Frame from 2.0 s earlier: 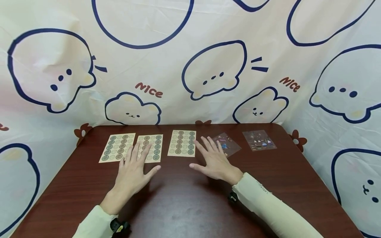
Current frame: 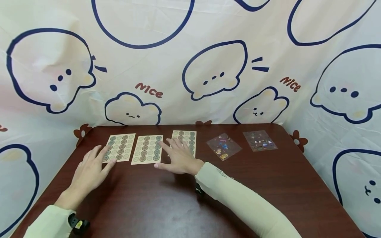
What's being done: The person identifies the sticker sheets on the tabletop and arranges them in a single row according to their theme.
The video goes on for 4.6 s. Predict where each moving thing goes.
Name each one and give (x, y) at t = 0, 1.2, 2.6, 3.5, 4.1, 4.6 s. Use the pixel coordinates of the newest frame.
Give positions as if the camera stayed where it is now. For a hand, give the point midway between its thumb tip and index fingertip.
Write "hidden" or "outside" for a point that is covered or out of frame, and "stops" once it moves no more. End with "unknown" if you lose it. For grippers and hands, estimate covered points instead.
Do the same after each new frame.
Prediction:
cream sheet of round stickers: (118, 148) (118, 148) (118, 148) (112, 157) (108, 167) (106, 174)
left hand: (109, 152) (106, 150) (102, 151) (96, 161) (93, 170) (91, 178)
right hand: (152, 153) (139, 156) (132, 159) (130, 164) (126, 171) (118, 181)

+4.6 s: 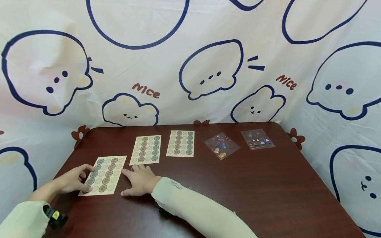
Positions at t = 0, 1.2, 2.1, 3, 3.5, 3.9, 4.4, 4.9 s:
right hand: (116, 182) (110, 186) (110, 186) (110, 185) (110, 185) (110, 185) (110, 179) (111, 179)

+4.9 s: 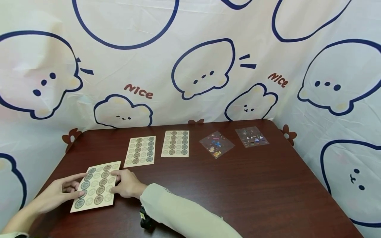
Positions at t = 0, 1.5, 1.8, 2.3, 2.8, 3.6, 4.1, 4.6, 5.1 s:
cream sheet of round stickers: (97, 186) (105, 190) (109, 191) (116, 193) (122, 192) stops
left hand: (81, 182) (89, 185) (94, 185) (103, 188) (109, 189) (111, 190) stops
right hand: (105, 182) (114, 186) (117, 186) (124, 189) (129, 188) stops

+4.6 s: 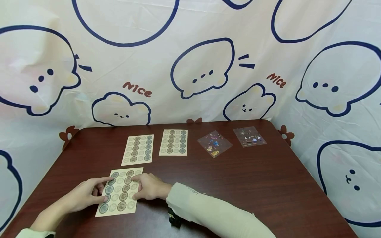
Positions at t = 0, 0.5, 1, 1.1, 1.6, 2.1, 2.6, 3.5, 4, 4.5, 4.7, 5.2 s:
left hand: (109, 189) (109, 189) (109, 189) (109, 189) (109, 190) (110, 189) (111, 181) (120, 162) (123, 155) (129, 151) stops
right hand: (128, 189) (128, 189) (128, 189) (128, 189) (128, 189) (129, 188) (129, 179) (141, 158) (144, 154) stops

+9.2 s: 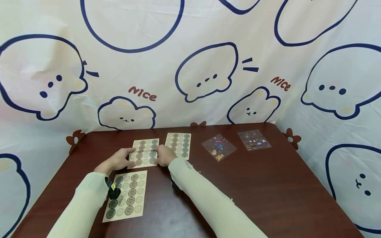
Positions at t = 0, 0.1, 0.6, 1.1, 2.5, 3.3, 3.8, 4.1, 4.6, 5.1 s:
cream sheet of round stickers: (144, 153) (144, 153) (144, 153) (144, 153) (145, 158) (149, 161) (152, 164) (153, 165) (157, 170) (161, 176)
left hand: (132, 156) (132, 156) (132, 155) (131, 154) (131, 158) (136, 161) (137, 163) (138, 165) (142, 169) (146, 175)
right hand: (149, 155) (149, 155) (148, 154) (148, 152) (149, 156) (155, 160) (157, 162) (158, 164) (162, 168) (166, 175)

